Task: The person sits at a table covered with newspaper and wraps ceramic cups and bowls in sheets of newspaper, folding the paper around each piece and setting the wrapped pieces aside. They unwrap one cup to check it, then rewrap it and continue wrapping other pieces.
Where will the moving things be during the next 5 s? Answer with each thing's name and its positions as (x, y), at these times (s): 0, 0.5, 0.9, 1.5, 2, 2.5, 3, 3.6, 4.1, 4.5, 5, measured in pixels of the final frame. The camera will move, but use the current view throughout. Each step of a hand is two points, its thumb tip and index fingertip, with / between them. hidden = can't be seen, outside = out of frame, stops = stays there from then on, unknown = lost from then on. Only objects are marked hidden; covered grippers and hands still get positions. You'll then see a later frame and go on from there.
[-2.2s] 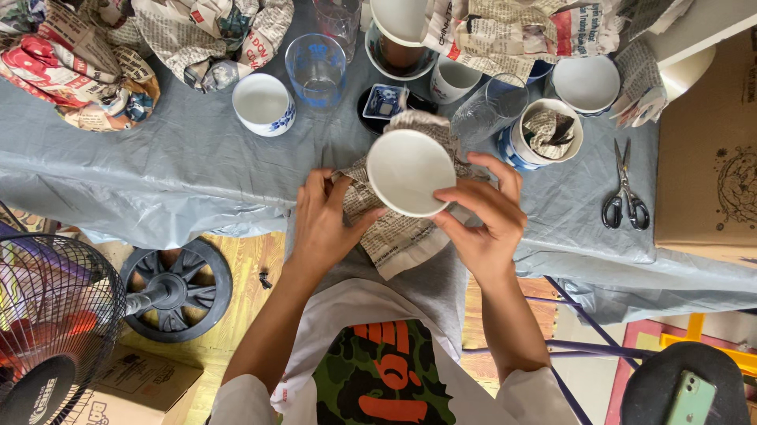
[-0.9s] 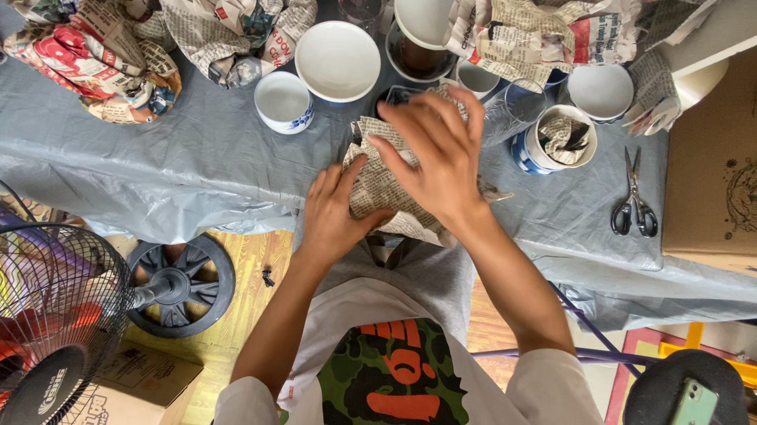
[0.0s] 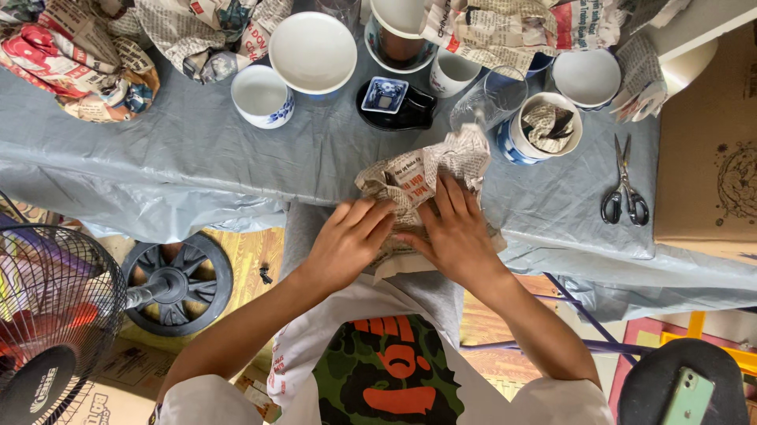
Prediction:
newspaper sheet with orange headline: (414, 195) (418, 203) (413, 191) (425, 195) (422, 200) (427, 209) (434, 199) (427, 188) (436, 187) (430, 187) (424, 194)
left hand: (380, 238)/(389, 218) (379, 196)/(397, 174) (369, 192)/(362, 145) (355, 190)/(371, 163) (356, 212)/(386, 182) (361, 238)/(387, 219) (363, 229)/(391, 196) (376, 185)/(354, 193) (381, 180)/(380, 167) (405, 212)/(422, 173) (391, 235)/(411, 179)
right hand: (400, 238)/(422, 199) (410, 246)/(413, 203) (425, 252)/(436, 197) (489, 225)/(483, 206) (484, 248)/(476, 229) (488, 251)/(495, 252) (482, 213)/(482, 205) (484, 192)/(500, 185) (451, 215)/(445, 199) (405, 214)/(427, 175) (405, 244)/(439, 171)

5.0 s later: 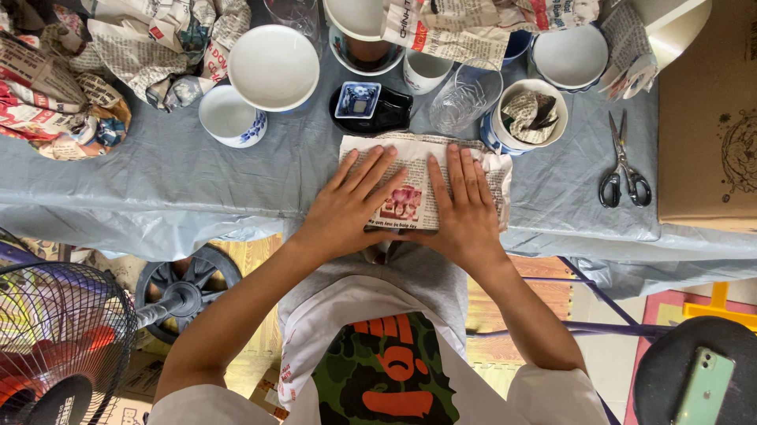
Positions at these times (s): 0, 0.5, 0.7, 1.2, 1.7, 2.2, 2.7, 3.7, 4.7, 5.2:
newspaper sheet with orange headline: (420, 183) (402, 183) (395, 188) (403, 199) (401, 181) (406, 172) (403, 171) (407, 163) (399, 184) (384, 192)
left hand: (390, 227)/(404, 169) (378, 242)/(376, 188) (391, 267)/(383, 212) (383, 220)/(391, 207) (378, 243)/(382, 207) (380, 184)/(367, 193) (377, 187)/(382, 177) (415, 215)/(427, 193) (362, 187)/(351, 179) (359, 191)/(380, 175)
right hand: (406, 235)/(433, 157) (405, 234)/(390, 216) (404, 241)/(390, 237) (431, 234)/(421, 225) (437, 194)/(440, 182) (431, 159)/(444, 156) (435, 171)/(422, 154) (439, 194)/(443, 151) (421, 181)/(432, 172) (391, 191)/(388, 165)

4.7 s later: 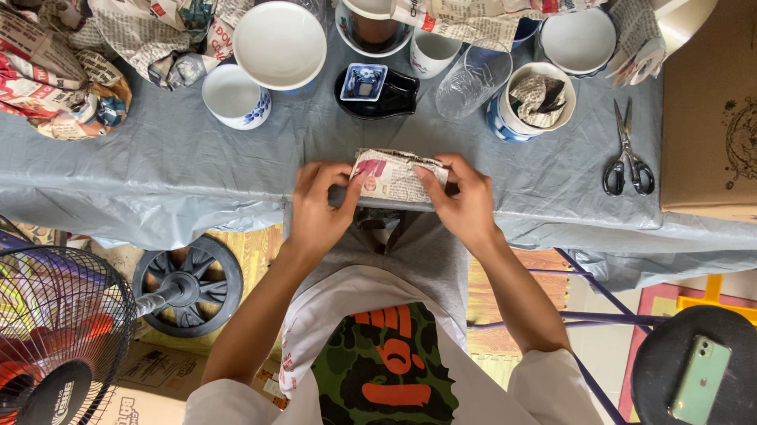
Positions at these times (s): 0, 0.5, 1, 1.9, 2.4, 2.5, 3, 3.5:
newspaper sheet with orange headline: (399, 176) (384, 185) (386, 184) hidden hidden hidden hidden hidden
left hand: (361, 179)/(351, 171) (359, 183)/(380, 167) (366, 208)/(377, 179) (413, 165)/(412, 160) (419, 161)/(418, 155) (420, 158)/(420, 152) (307, 139)/(298, 128) (314, 118)/(241, 83)
right hand: (421, 174)/(432, 165) (390, 184)/(388, 157) (406, 217)/(395, 177) unknown

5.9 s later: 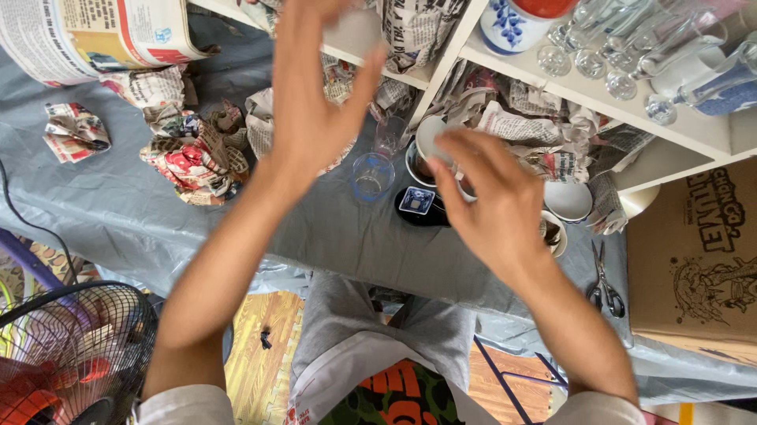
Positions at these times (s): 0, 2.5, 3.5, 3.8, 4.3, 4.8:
crumpled newspaper wrapper: hidden hidden outside outside (320, 132) (392, 251)
left hand: (375, 61)/(349, 17) outside (283, 61)/(247, 23) outside (298, 126)/(308, 95) (368, 229)/(393, 220)
right hand: (438, 163)/(444, 143) outside (308, 89)/(308, 41) outside (353, 156)/(342, 147) (398, 259)/(415, 236)

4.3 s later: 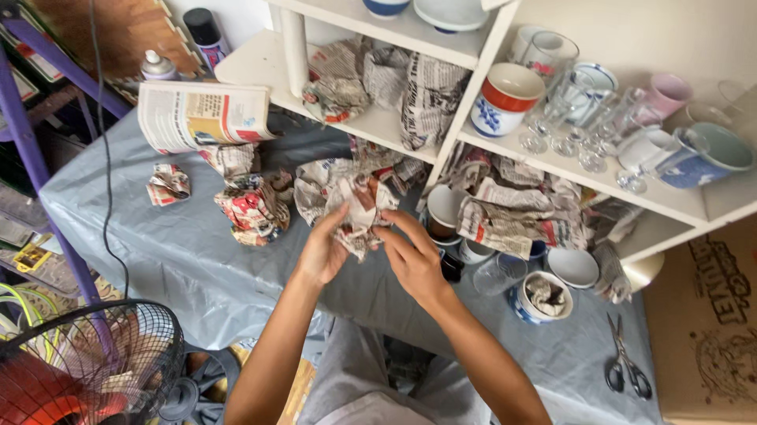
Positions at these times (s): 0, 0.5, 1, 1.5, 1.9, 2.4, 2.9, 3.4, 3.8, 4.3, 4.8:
crumpled newspaper wrapper: (362, 213) (417, 325) (426, 365) (422, 360) (421, 369) (419, 365) (417, 365) (428, 338) (424, 343) (423, 343) (420, 350)
small white ceramic bowl: hidden hidden hidden hidden hidden hidden hidden (435, 325) (433, 333) (435, 336) (430, 346)
left hand: (345, 207)/(355, 184) (396, 303)/(420, 297) (401, 327)/(434, 334) (394, 334)/(423, 333) (402, 340)/(427, 340) (398, 338)/(417, 332) (402, 338)/(420, 334) (408, 324)/(408, 306) (402, 332)/(406, 320) (417, 382)/(401, 321) (396, 341)/(402, 320)
right hand: (387, 234)/(378, 225) (423, 335)/(440, 312) (450, 348)/(462, 345) (435, 363)/(444, 332) (452, 350)/(453, 338) (443, 351)/(452, 336) (443, 351)/(450, 335) (466, 328)/(470, 322) (460, 338)/(461, 331) (458, 342)/(462, 334) (452, 347)/(458, 344)

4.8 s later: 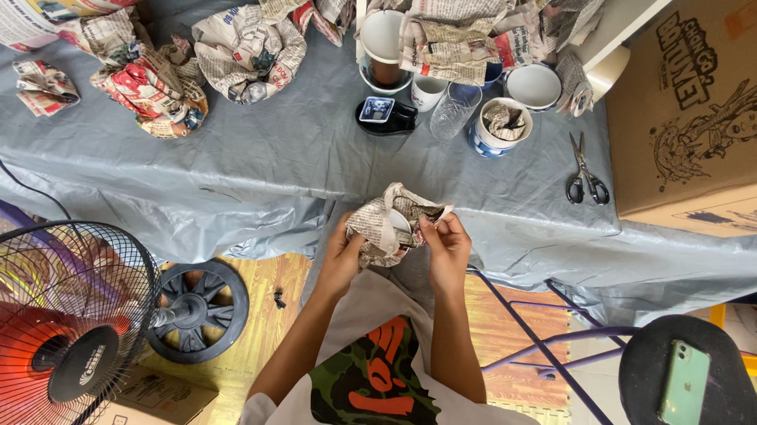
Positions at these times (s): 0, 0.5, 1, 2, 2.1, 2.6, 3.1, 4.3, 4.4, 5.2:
crumpled newspaper wrapper: (390, 227) (380, 231) (380, 234) (380, 232) (380, 230) (356, 214) (355, 214) (367, 203) (367, 202) (357, 210)
small white ceramic bowl: (399, 221) (392, 222) (400, 220) (450, 176) stops
left hand: (368, 225)/(371, 204) (341, 213)/(362, 209) (343, 213)/(370, 211) (344, 218)/(365, 233) (342, 223)/(364, 226) (319, 217)/(334, 204) (341, 240)/(300, 208) (336, 227)/(333, 205) (332, 230)/(330, 211) (328, 234)/(323, 206)
right hand: (424, 218)/(429, 214) (419, 223)/(416, 218) (414, 219)/(415, 218) (464, 174)/(474, 166) (463, 185)/(489, 170) (367, 268)/(367, 223) (370, 268)/(362, 216) (403, 241)/(391, 201) (407, 237)/(393, 207) (398, 252)/(391, 240)

